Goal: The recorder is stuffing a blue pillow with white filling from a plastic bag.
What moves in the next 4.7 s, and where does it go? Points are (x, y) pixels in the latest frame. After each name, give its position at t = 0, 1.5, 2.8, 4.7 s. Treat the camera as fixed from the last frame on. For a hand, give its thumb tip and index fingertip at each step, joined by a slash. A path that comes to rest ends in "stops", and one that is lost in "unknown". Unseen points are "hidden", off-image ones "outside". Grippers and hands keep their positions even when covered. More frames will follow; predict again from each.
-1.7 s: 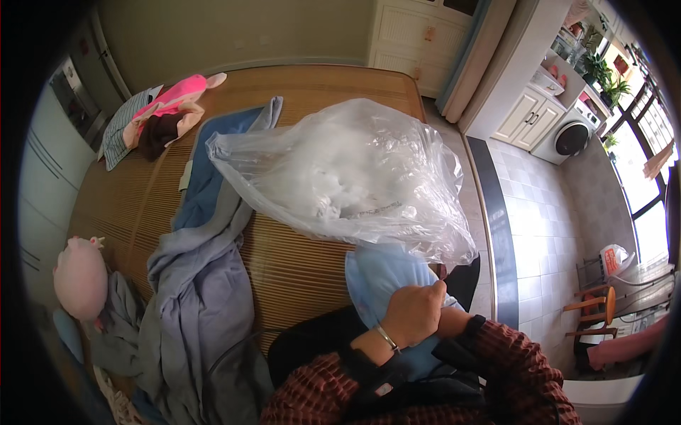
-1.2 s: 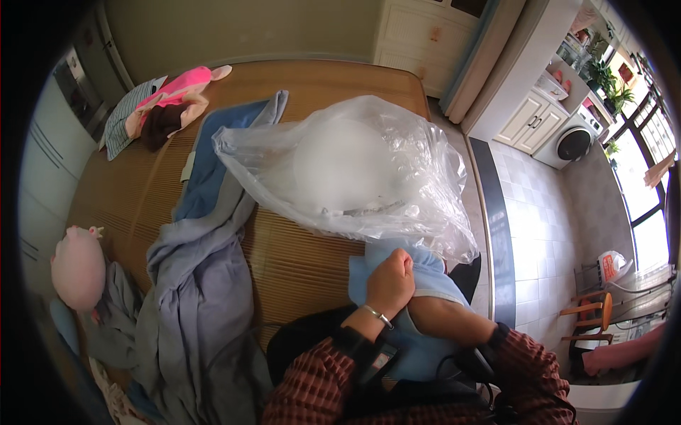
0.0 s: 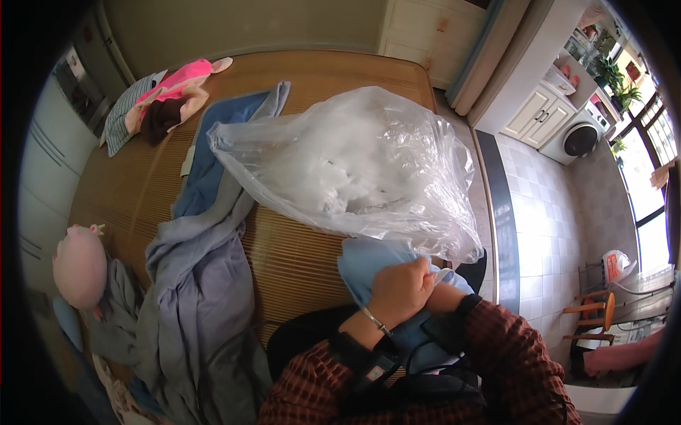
left hand: (434, 275)/(422, 274) (424, 266)/(415, 270) (457, 310)/(456, 311) (436, 336)/(436, 333)
right hand: (419, 292)/(414, 286) (408, 295)/(392, 278) (418, 321)/(416, 305) (421, 308)/(419, 307)

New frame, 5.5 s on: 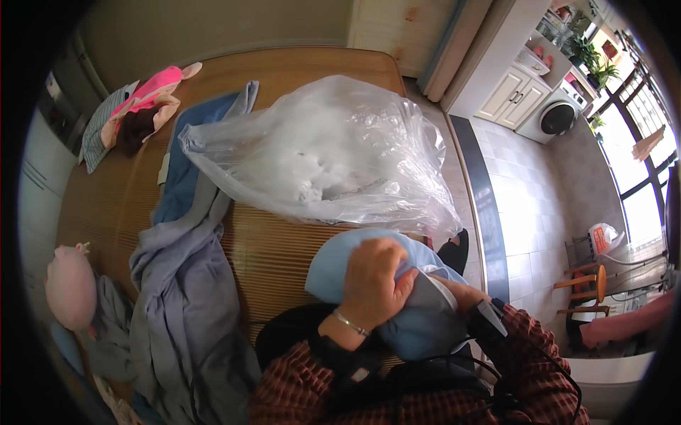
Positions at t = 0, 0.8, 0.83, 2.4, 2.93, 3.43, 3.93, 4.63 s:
light blue pillow cover: (404, 289) (482, 263) (485, 261) (428, 246) (422, 242) (407, 260) (406, 273) (433, 249)
left hand: (418, 280)/(410, 261) (455, 287)/(440, 240) (450, 285)/(436, 241) (423, 300)/(415, 297) (436, 293)/(418, 287) (436, 293)/(428, 297) (449, 323)/(445, 321) (389, 252)/(376, 255)
right hand: (414, 288)/(405, 288) (453, 282)/(444, 267) (452, 283)/(444, 268) (432, 231)/(426, 225) (433, 238)/(427, 236) (430, 282)/(419, 270) (407, 276)/(397, 264) (477, 266)/(476, 236)

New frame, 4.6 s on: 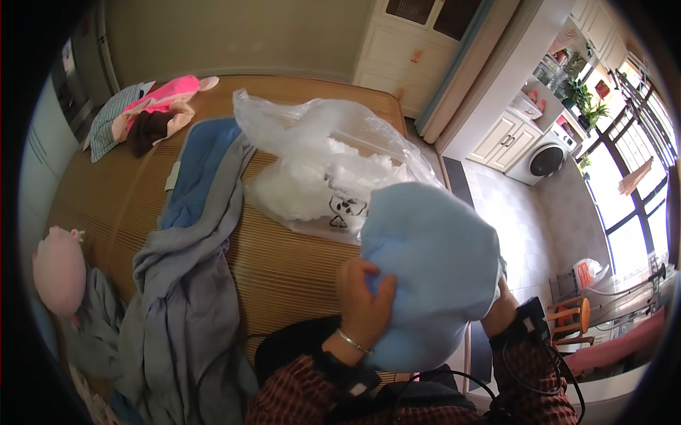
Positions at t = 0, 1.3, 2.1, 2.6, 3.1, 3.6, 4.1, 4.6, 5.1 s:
light blue pillow cover: (428, 274) (382, 308) (411, 306) (419, 311) (409, 299) (408, 293) (383, 295) (376, 300) (400, 288)
left hand: (390, 275)/(377, 277) (416, 330)/(422, 328) (402, 283)/(379, 279) (407, 288)/(390, 273) (429, 313)/(420, 306) (422, 311)/(424, 300) (423, 322)/(429, 316) (418, 336)/(422, 335) (382, 283)/(370, 277)
right hand: (466, 291)/(465, 265) (435, 337)/(420, 332) (410, 302)/(399, 293) (426, 329)/(414, 322) (435, 336)/(430, 333) (428, 327)/(419, 316) (422, 331)/(410, 320) (409, 338)/(400, 328) (398, 287)/(395, 269)

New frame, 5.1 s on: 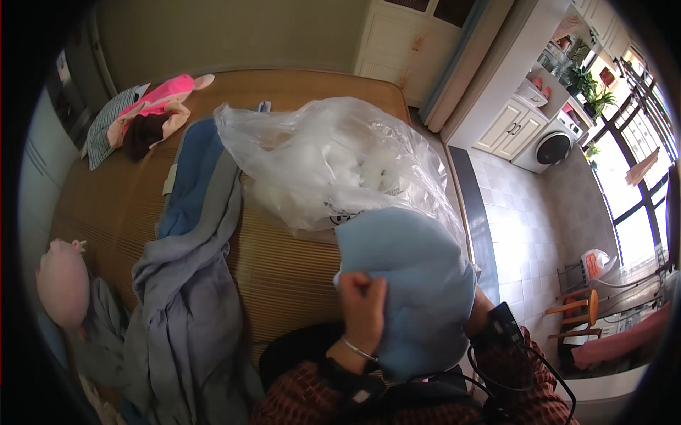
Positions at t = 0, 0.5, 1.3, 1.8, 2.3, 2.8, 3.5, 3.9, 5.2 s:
light blue pillow cover: (410, 289) (410, 299) (408, 306) (391, 299) (389, 306) (399, 314) (386, 310) (402, 314) (400, 308)
left hand: (391, 286)/(377, 279) (372, 257)/(367, 247) (390, 260)/(371, 242) (412, 282)/(407, 283) (414, 280)/(410, 290) (410, 268)/(405, 287) (426, 298)/(419, 316) (393, 263)/(392, 282) (397, 262)/(388, 282)
right hand: (408, 287)/(405, 268) (452, 276)/(439, 267) (398, 308)/(388, 280) (404, 320)/(395, 316) (403, 319)/(398, 318) (423, 310)/(409, 305) (411, 328)/(402, 328) (420, 316)/(408, 301) (427, 298)/(423, 293)

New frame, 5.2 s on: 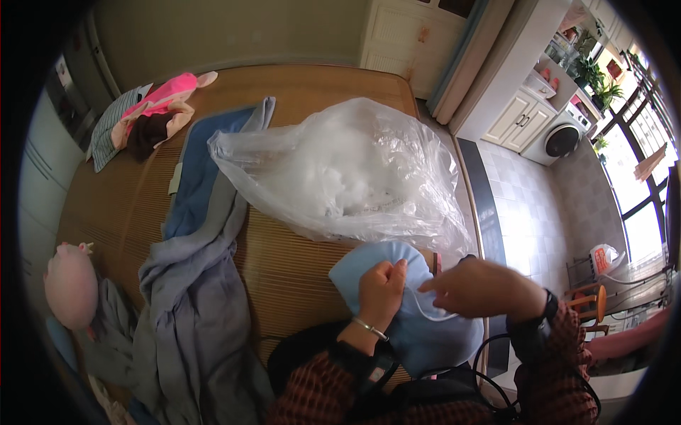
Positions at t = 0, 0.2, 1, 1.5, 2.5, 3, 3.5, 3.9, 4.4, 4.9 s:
light blue pillow cover: (409, 308) (411, 302) (410, 305) (418, 312) (420, 319) (407, 317) (398, 315) (392, 310) (380, 293) (391, 310)
clear plastic bag of filling: (346, 175) (346, 175) (353, 190) (366, 187) (360, 178) stops
clump of white filling: hidden hidden hidden (401, 176) (470, 250) (455, 283) (392, 255) (398, 250) (443, 285) (420, 271)
left hand: (405, 261)/(396, 281) (411, 265)/(401, 287) (404, 268)/(399, 268) (401, 255)/(394, 260) (417, 279)/(419, 266) (404, 270)/(401, 265) (397, 265)/(392, 252) (389, 262)/(385, 250) (416, 298)/(430, 286) (408, 289)/(407, 288)
right hand: (436, 299)/(432, 294) (363, 200)/(355, 197) (350, 217)/(354, 207) (394, 188)/(393, 189) (496, 243)/(485, 231) (481, 274)/(475, 260) (403, 280)/(409, 256) (399, 293)/(393, 270) (409, 300)/(407, 292) (436, 322)/(437, 311)

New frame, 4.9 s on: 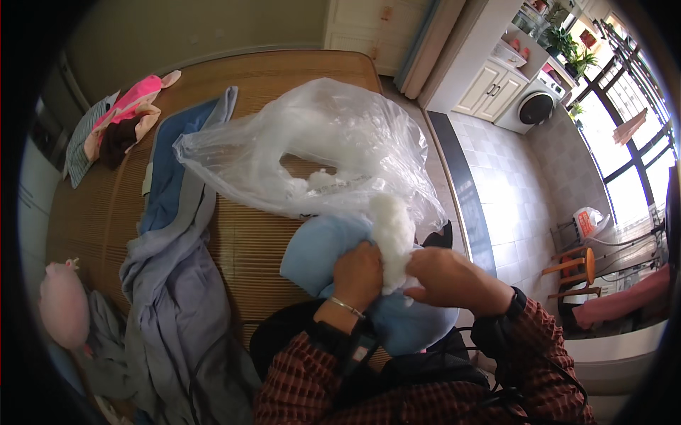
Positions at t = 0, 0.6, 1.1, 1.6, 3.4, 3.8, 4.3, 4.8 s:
light blue pillow cover: (367, 282) (362, 280) (349, 268) (362, 277) (352, 274) (363, 279) (355, 270) (351, 269)
clear plastic bag of filling: (317, 154) (317, 154) (317, 154) (317, 154) (317, 154) (317, 154) (333, 152) (309, 148)
clump of white filling: (392, 239) (396, 276) (395, 261) (394, 246) hidden hidden hidden hidden
left hand: (382, 259)/(381, 258) (378, 249)/(373, 241) (410, 282)/(413, 279) (377, 244)/(371, 231) (374, 260)/(378, 258) (368, 244)/(371, 241) (373, 251)/(375, 247) (373, 255)/(375, 250)
right hand: (414, 289)/(414, 278) (411, 302)/(399, 274) (387, 280)/(375, 274) (403, 255)/(397, 239) (379, 268)/(369, 266) (373, 216)/(362, 200) (384, 195)/(380, 162) (344, 177)/(348, 150)

